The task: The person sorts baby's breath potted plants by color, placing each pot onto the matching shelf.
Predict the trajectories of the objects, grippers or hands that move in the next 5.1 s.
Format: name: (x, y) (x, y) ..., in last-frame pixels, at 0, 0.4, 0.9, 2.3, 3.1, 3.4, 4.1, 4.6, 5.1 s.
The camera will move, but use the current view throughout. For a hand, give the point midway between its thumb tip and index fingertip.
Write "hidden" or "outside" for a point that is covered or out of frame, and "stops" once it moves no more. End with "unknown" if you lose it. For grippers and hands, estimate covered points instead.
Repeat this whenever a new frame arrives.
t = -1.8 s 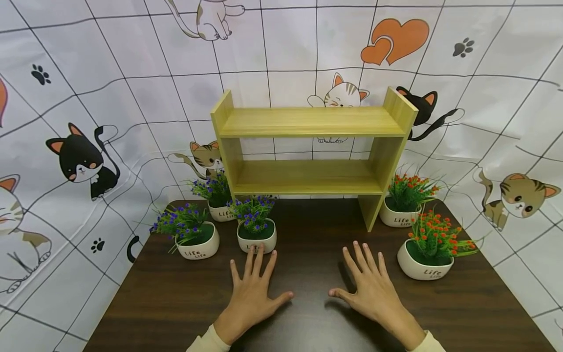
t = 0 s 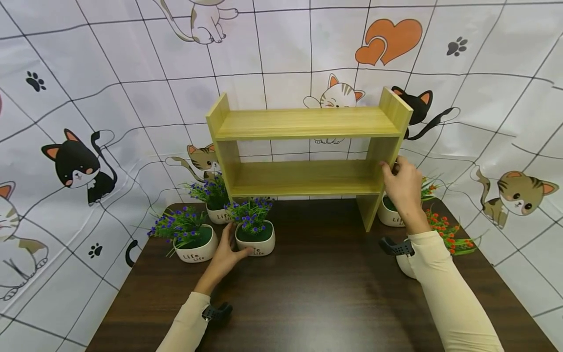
white pot with purple flowers: (254, 230) (255, 230) (257, 231) (271, 227) (281, 215) (283, 207) (307, 192) (320, 179) (331, 173)
left hand: (240, 233) (242, 235) (245, 236) (260, 234) (268, 223) (271, 216) (293, 199) (304, 186) (316, 179)

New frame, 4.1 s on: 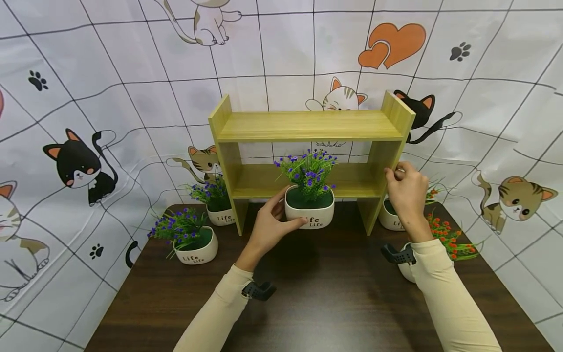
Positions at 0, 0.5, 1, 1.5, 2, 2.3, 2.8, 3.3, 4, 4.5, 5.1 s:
white pot with purple flowers: (309, 195) (322, 182) (333, 176) (342, 171) (353, 170) (360, 169) stops
left hand: (295, 202) (306, 189) (318, 181) (326, 174) (339, 172) (345, 171) (345, 170) (343, 170) (325, 172) (301, 176) (270, 197)

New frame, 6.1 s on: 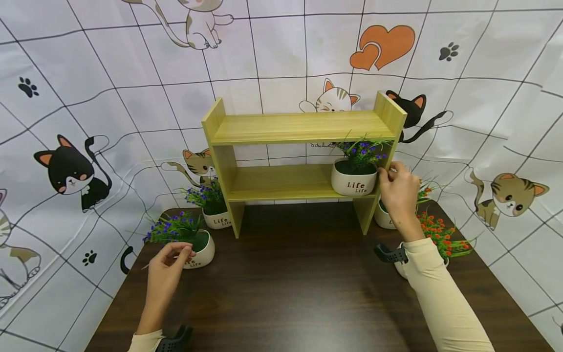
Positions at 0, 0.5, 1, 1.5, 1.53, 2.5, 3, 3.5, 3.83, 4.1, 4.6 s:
white pot with purple flowers: (187, 242) (187, 242) (187, 242) (188, 243) (188, 244) (191, 242) (200, 231) (217, 219) (231, 211) (249, 199) (272, 185)
left hand: (190, 245) (169, 261) (170, 254) (176, 253) (176, 252) (185, 250) (191, 241) (213, 229) (228, 221) (242, 210) (266, 194)

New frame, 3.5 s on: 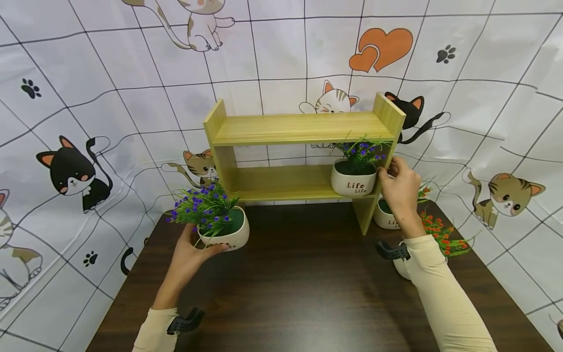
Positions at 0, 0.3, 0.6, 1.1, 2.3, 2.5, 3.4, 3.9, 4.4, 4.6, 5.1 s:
white pot with purple flowers: (218, 219) (233, 211) (251, 199) (273, 185) (302, 171) stops
left hand: (214, 230) (229, 221) (242, 210) (267, 194) (292, 176) (293, 174) (297, 173) (292, 172) (276, 174) (266, 176) (241, 186)

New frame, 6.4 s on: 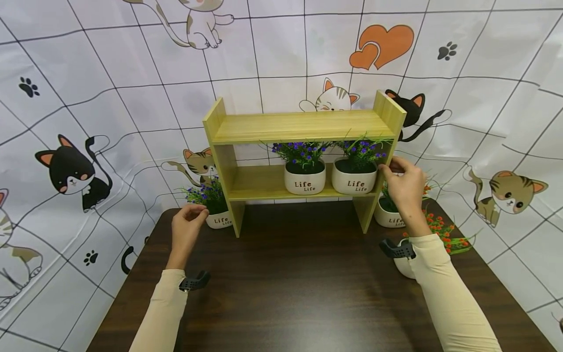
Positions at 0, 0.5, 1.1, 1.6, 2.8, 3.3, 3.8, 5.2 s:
white pot with purple flowers: (215, 205) (215, 205) (214, 206) (213, 207) (200, 210) (188, 205) (194, 205) (253, 171)
left hand: (205, 208) (201, 212) (207, 211) (211, 213) (195, 217) (186, 218) (192, 219) (244, 181)

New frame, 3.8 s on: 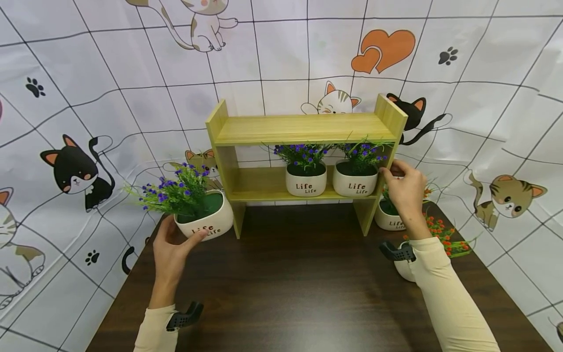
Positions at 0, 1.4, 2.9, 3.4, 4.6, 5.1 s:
white pot with purple flowers: (198, 205) (256, 172) stops
left hand: (193, 220) (246, 182) (247, 178) (243, 179) (223, 175) (224, 176)

